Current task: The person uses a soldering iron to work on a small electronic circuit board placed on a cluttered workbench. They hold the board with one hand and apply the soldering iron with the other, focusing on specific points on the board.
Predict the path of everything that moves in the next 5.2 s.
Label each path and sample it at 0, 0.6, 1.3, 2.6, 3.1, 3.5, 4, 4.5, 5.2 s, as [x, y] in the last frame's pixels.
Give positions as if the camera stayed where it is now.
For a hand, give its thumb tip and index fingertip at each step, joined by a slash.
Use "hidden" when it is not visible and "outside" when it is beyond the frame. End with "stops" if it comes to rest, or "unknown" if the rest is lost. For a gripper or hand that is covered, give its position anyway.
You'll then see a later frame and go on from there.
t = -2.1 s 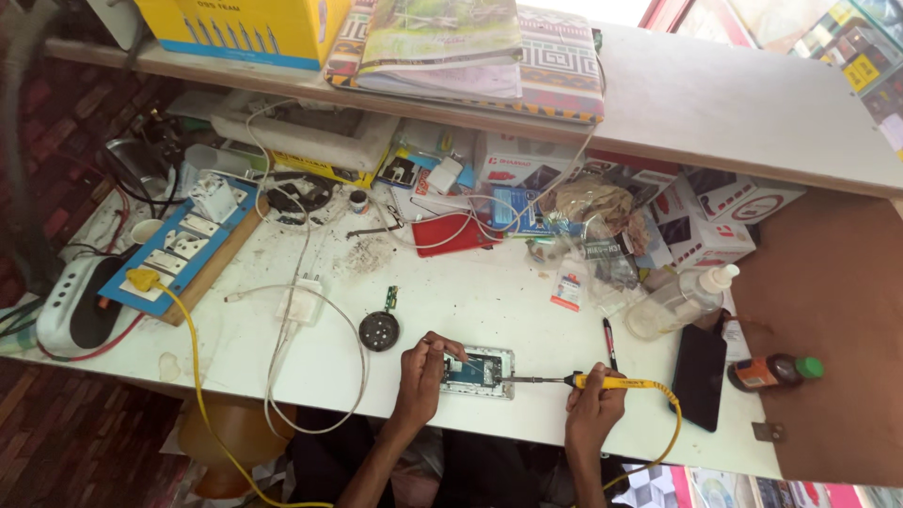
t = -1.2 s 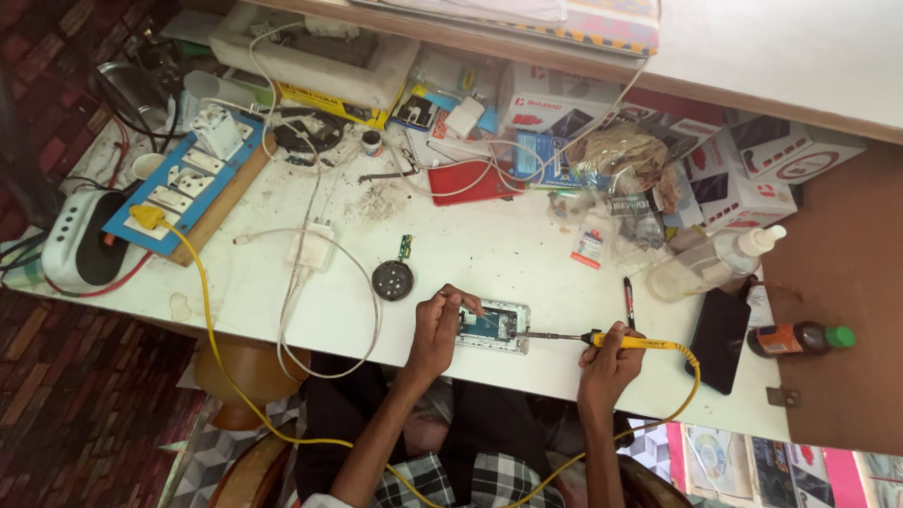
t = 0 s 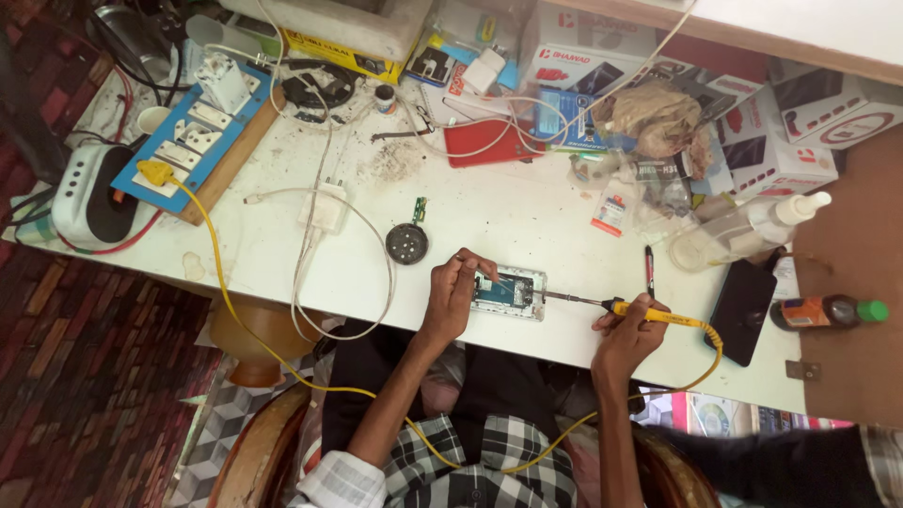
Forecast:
yellow soldering iron: [621, 308] [614, 321] [553, 369] [549, 368] [570, 368] [554, 376] [541, 377] [567, 390] [637, 317]
right hand: [646, 296]/[635, 301] [634, 315]/[627, 317] [555, 379]/[561, 394] [550, 379]/[552, 387] [574, 380]/[574, 384] [558, 387]/[561, 394] [539, 389]/[543, 396] [575, 397]/[573, 404] [676, 319]/[642, 315]

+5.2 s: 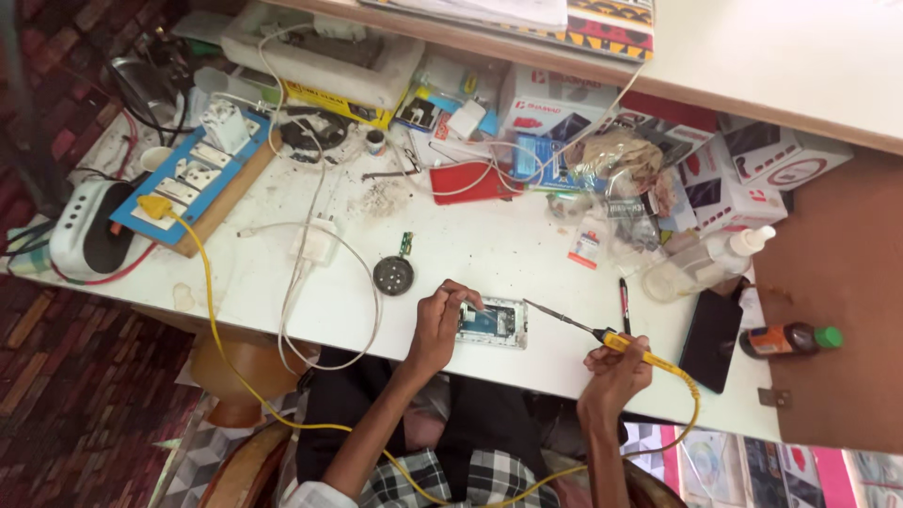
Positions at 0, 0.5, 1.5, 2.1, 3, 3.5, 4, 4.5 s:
yellow soldering iron: [612, 339] [602, 336] [593, 338] [593, 338] [598, 338] [592, 330] stops
right hand: [648, 340]/[617, 337] [632, 329]/[609, 335] [619, 329]/[603, 340] [620, 329]/[603, 339] [628, 330]/[607, 340] [618, 325]/[599, 331] stops

